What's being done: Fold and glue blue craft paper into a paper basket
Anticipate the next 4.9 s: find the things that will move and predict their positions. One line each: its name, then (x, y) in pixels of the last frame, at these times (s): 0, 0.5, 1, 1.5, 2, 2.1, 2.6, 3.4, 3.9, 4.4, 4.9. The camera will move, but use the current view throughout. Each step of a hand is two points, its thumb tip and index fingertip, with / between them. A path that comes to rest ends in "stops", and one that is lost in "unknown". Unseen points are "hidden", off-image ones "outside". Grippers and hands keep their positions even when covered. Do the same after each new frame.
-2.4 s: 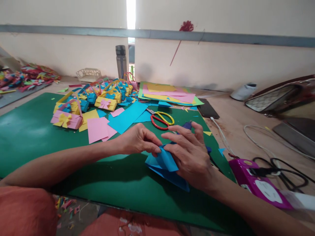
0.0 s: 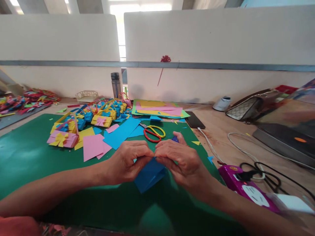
folded blue paper basket: (150, 174) (150, 174) (148, 165) (148, 179) (146, 155) (150, 149) (147, 153) (146, 142) (143, 145) (147, 144) (147, 145)
blue hot glue gun: (176, 140) (176, 140) (176, 140) (176, 140) (176, 140) (176, 140) (176, 140) (177, 144) (183, 137) (192, 144) (184, 146)
left hand: (151, 157)/(152, 164) (150, 156)/(149, 163) (149, 149)/(149, 154) (152, 152)/(148, 153) (155, 132)/(156, 138) (156, 141)/(156, 138) (153, 148)/(153, 151) (144, 139)/(147, 140) (144, 140)/(148, 142) (145, 141)/(150, 134) (145, 143)/(146, 138)
right hand: (157, 155)/(156, 162) (162, 154)/(159, 163) (159, 149)/(157, 155) (156, 154)/(148, 150) (160, 147)/(160, 149) (160, 147)/(160, 149) (155, 149)/(155, 152) (180, 143)/(181, 140) (188, 143)/(186, 132) (177, 157)/(181, 159) (173, 156)/(175, 157)

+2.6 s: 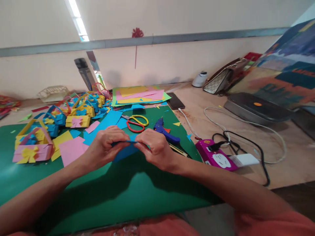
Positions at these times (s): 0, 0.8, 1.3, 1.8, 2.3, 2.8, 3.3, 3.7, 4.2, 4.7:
folded blue paper basket: (126, 149) (123, 138) (121, 142) (125, 139) (125, 141) (126, 142) (115, 126) (115, 127) (110, 126) (109, 126)
blue hot glue gun: (164, 132) (158, 130) (163, 122) (169, 132) (161, 136) (163, 138) (164, 139) (159, 141) (156, 141) (155, 141)
left hand: (131, 142)/(132, 145) (120, 136)/(124, 136) (121, 136)/(125, 137) (123, 137)/(127, 128) (124, 139)/(123, 133) (128, 144)/(125, 142) (118, 134)/(119, 136) (119, 135)/(120, 136) (121, 138)/(119, 140) (122, 137)/(119, 140)
right hand: (134, 143)/(135, 145) (161, 128)/(163, 124) (168, 127)/(166, 116) (156, 145)/(161, 146) (152, 145)/(155, 145) (153, 147)/(158, 147) (155, 153)/(153, 149) (153, 154)/(154, 156) (152, 152)/(154, 154) (152, 150)/(153, 151)

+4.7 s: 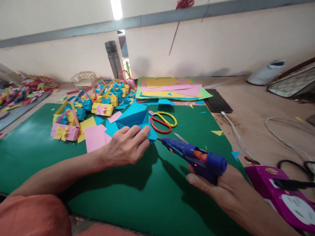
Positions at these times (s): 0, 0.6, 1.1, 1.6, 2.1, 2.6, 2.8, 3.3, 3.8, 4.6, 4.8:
folded blue paper basket: (134, 123) (134, 124) (138, 124) (175, 161) (179, 184) (178, 188) (177, 190) (178, 190) (178, 192) (177, 194) (176, 189)
blue hot glue gun: (195, 158) (195, 160) (214, 154) (243, 144) (245, 158) (249, 162) (251, 162) (244, 161) (239, 162) (232, 162) (231, 158)
left hand: (147, 140)/(142, 142) (147, 141)/(142, 143) (144, 135)/(143, 139) (175, 156)/(171, 158) (190, 165)/(188, 155) (187, 165)/(186, 167) (189, 164)/(185, 166) (187, 164)/(186, 168) (187, 165)/(185, 168) (187, 166)/(184, 170) (186, 162)/(182, 167)

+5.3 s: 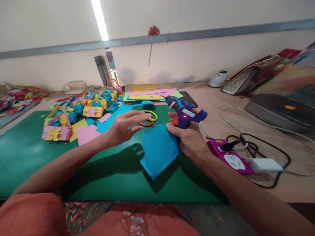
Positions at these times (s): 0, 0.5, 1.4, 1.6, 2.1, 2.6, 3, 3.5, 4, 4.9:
folded blue paper basket: (159, 150) (169, 149) (156, 140) (154, 142) (153, 144) (151, 144) (151, 146) (154, 141) (154, 142) (153, 137)
blue hot glue gun: (184, 113) (180, 114) (193, 119) (190, 120) (179, 125) (176, 127) (178, 123) (178, 124) (177, 125) (174, 126)
left hand: (145, 127)/(152, 119) (152, 134)/(153, 136) (149, 129)/(150, 123) (145, 126)/(144, 130) (155, 136)/(152, 133) (152, 139)/(155, 132) (149, 140)/(156, 140) (154, 137)/(145, 145) (156, 139)/(146, 146) (159, 145)/(152, 152)
right hand: (165, 123)/(169, 115) (163, 124)/(165, 121) (167, 129)/(171, 128) (166, 129)/(169, 128) (159, 133)/(164, 132) (157, 137)/(162, 130) (158, 134)/(160, 132) (159, 136)/(161, 133) (158, 137)/(160, 134) (157, 137)/(162, 135)

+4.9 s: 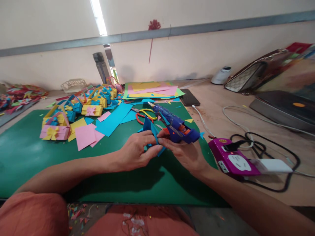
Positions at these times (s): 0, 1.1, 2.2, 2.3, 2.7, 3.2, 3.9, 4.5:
blue hot glue gun: (175, 125) (182, 125) (179, 124) (181, 124) (184, 123) stops
left hand: (159, 145)/(152, 153) (152, 130)/(156, 128) (148, 127)/(155, 127) (146, 126)/(154, 126) (147, 128)/(155, 125) (145, 128)/(153, 126) (146, 128)/(150, 130) (149, 132)/(155, 135)
right hand: (157, 137)/(162, 135) (161, 133)/(165, 123) (161, 133)/(166, 125) (162, 133)/(167, 126) (164, 131)/(169, 128) (163, 132)/(167, 130) (164, 132)/(169, 127) (163, 132)/(168, 121)

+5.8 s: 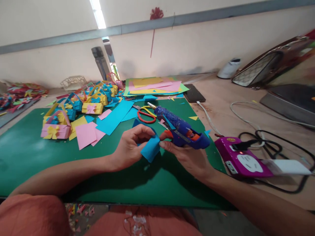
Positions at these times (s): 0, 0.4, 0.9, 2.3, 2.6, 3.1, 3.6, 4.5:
folded blue paper basket: (150, 143) (153, 142) (153, 143) (143, 141) (144, 138) (145, 140) (144, 140) (146, 144)
blue hot glue gun: (181, 130) (182, 130) (179, 130) (173, 120) (172, 123) stops
left hand: (156, 142)/(153, 137) (157, 144)/(155, 141) (154, 136)/(151, 146) (145, 136)/(138, 147) (146, 136)/(141, 146) (147, 140)/(142, 144) (149, 142)/(145, 146) (152, 147)/(149, 146)
right hand: (158, 140)/(165, 137) (159, 140)/(165, 137) (159, 141)/(165, 135) (175, 124)/(175, 119) (150, 147)/(147, 137) (150, 148)/(147, 138) (149, 148)/(147, 140) (154, 148)/(146, 146)

